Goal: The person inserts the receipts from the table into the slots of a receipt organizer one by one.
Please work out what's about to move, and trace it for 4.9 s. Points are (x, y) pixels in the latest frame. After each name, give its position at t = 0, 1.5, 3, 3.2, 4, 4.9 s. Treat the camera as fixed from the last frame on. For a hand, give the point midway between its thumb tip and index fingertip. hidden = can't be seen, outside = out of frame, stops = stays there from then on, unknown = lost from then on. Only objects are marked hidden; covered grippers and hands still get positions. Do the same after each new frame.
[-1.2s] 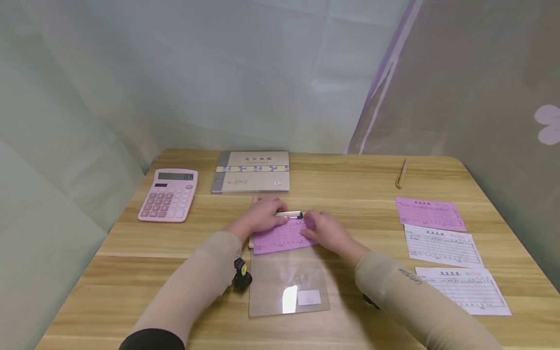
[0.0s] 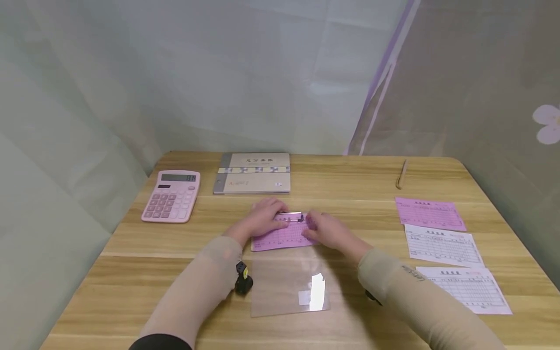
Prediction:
pink receipt: (431, 214) (431, 214) (426, 214) (426, 213) (426, 211) (421, 206)
right hand: (295, 228) (430, 209) (438, 216) (437, 216) (436, 216) (433, 207)

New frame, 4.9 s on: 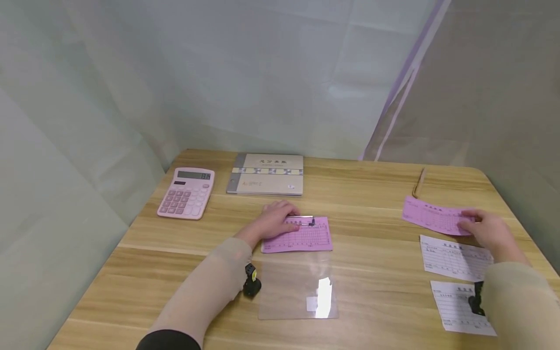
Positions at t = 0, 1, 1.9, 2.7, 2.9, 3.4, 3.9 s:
pink receipt: (439, 217) (397, 201) (347, 228) (301, 250) stops
right hand: (452, 217) (414, 196) (358, 215) (315, 241) (311, 241) stops

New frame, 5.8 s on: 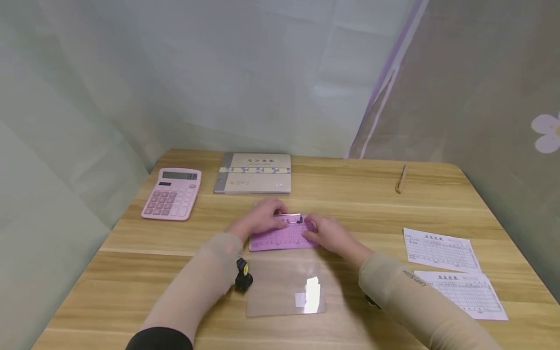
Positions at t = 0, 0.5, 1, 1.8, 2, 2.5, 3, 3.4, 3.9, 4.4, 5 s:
white receipt: (441, 250) (441, 250) (441, 250) (441, 250) (441, 250) (442, 249) (441, 249) (431, 239) (425, 235) (419, 233) (413, 231)
right hand: (294, 229) (311, 232) (364, 231) (447, 235) (456, 237) (455, 243) (455, 251) (445, 246) (438, 242) (431, 240) (426, 233)

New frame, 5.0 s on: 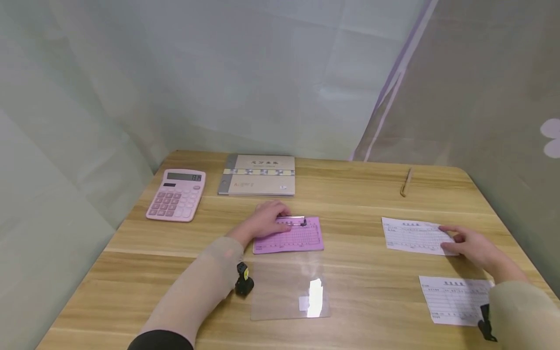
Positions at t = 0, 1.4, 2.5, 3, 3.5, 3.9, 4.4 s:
white receipt: (419, 236) (378, 225) (324, 249) (303, 255) (293, 252) stops
right hand: (431, 237) (394, 222) (337, 238) (315, 241) (304, 239) stops

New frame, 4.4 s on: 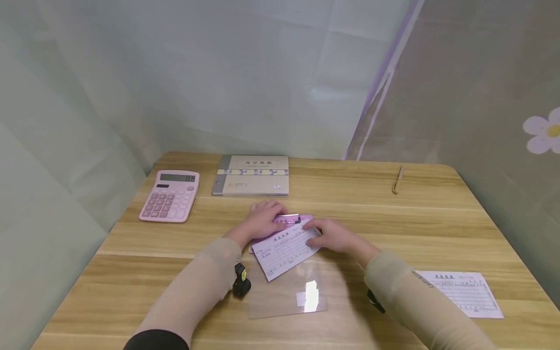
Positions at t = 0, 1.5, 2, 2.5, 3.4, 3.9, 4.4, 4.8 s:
white receipt: (285, 250) (283, 240) (284, 237) (282, 241) (283, 233) stops
right hand: (295, 237) (293, 231) (291, 229) (289, 230) (292, 228) (311, 229) (365, 237) (397, 247)

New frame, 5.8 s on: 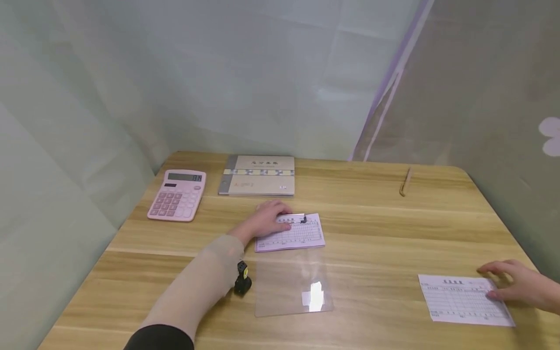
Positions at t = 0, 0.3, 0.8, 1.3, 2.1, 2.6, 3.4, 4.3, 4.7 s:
white receipt: (465, 299) (463, 297) (450, 285) (422, 269) (393, 255) (377, 250) (373, 247) (363, 236) (362, 216)
right hand: (476, 284) (477, 285) (466, 278) (440, 263) (408, 250) (393, 244) (389, 243) (383, 227) (384, 210)

